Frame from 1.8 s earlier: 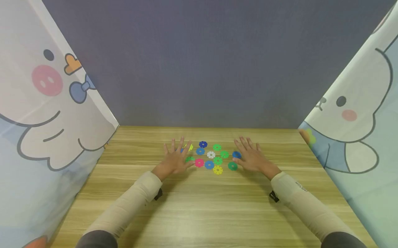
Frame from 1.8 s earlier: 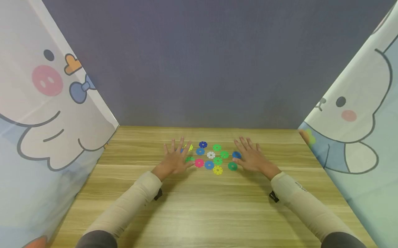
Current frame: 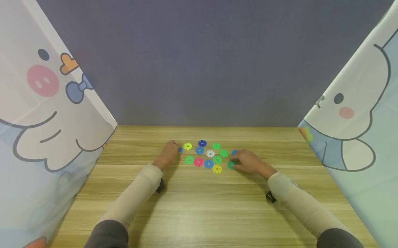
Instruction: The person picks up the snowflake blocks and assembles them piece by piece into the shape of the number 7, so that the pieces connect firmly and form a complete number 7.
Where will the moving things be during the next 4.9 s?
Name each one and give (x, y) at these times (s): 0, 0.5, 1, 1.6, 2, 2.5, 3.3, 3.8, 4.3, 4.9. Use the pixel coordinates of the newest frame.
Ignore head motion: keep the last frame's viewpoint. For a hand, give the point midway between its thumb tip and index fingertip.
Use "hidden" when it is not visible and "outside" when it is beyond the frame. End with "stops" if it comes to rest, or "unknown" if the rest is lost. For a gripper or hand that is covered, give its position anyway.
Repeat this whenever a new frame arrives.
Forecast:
blue snowflake block: (180, 149) (180, 149) (178, 151) (187, 152) (195, 153) (204, 154) (209, 155) (210, 156) (210, 157) (212, 158)
dark green snowflake block: (232, 165) (232, 164) (233, 163) (232, 160) (227, 155) (223, 153) (219, 152) (219, 154) (219, 156) (219, 157)
left hand: (179, 152) (179, 152) (178, 151) (185, 152) (193, 153) (202, 154) (207, 155) (209, 154) stops
right hand: (232, 166) (232, 167) (233, 165) (233, 161) (229, 157) (224, 154) (220, 155) (219, 156) (219, 159) (219, 160)

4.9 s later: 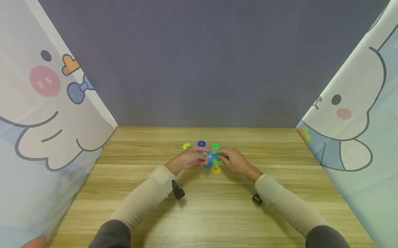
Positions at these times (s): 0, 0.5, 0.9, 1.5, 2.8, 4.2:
right hand: (217, 160) (215, 158) (220, 154) (229, 151) (236, 155) (229, 153)

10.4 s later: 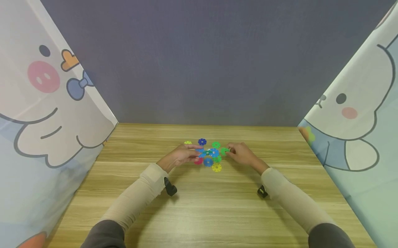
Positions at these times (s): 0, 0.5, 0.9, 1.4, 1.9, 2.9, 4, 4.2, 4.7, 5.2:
light green snowflake block: (225, 150) (224, 150) (223, 151) (222, 152) (221, 151) (220, 151) (217, 148) stops
right hand: (226, 154) (224, 154) (224, 154) (222, 155) (221, 155) (223, 158) (219, 170) (219, 170) (221, 171) (224, 165)

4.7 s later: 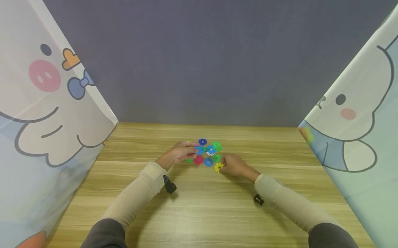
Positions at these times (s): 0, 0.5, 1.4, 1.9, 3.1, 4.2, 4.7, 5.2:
blue snowflake block: (199, 150) (199, 150) (198, 151) (199, 150) (199, 152) (199, 167) (198, 171) (199, 176)
dark green snowflake block: (205, 149) (205, 150) (204, 150) (204, 151) (205, 152) (204, 164) (203, 167) (204, 171)
blue snowflake block: (211, 149) (210, 150) (210, 150) (210, 151) (211, 152) (210, 161) (208, 163) (208, 165)
light green snowflake block: (218, 148) (217, 148) (217, 149) (217, 150) (217, 152) (216, 157) (213, 159) (212, 160)
yellow snowflake block: (218, 167) (222, 163) (226, 150) (225, 150) (223, 151) (220, 153) (217, 156) (216, 156)
left hand: (198, 149) (197, 150) (196, 150) (197, 150) (198, 151) (204, 155) (211, 155) (213, 156)
right hand: (221, 171) (224, 165) (228, 149) (227, 149) (224, 149) (222, 151) (218, 155) (217, 155)

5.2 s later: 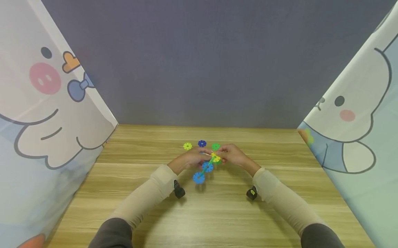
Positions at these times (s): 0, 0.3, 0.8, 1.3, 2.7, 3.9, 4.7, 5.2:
light green snowflake block: (211, 162) (211, 163) (207, 163) stops
yellow snowflake block: (215, 158) (214, 159) (210, 158) (206, 157) stops
left hand: (212, 158) (211, 159) (208, 159) (204, 158) stops

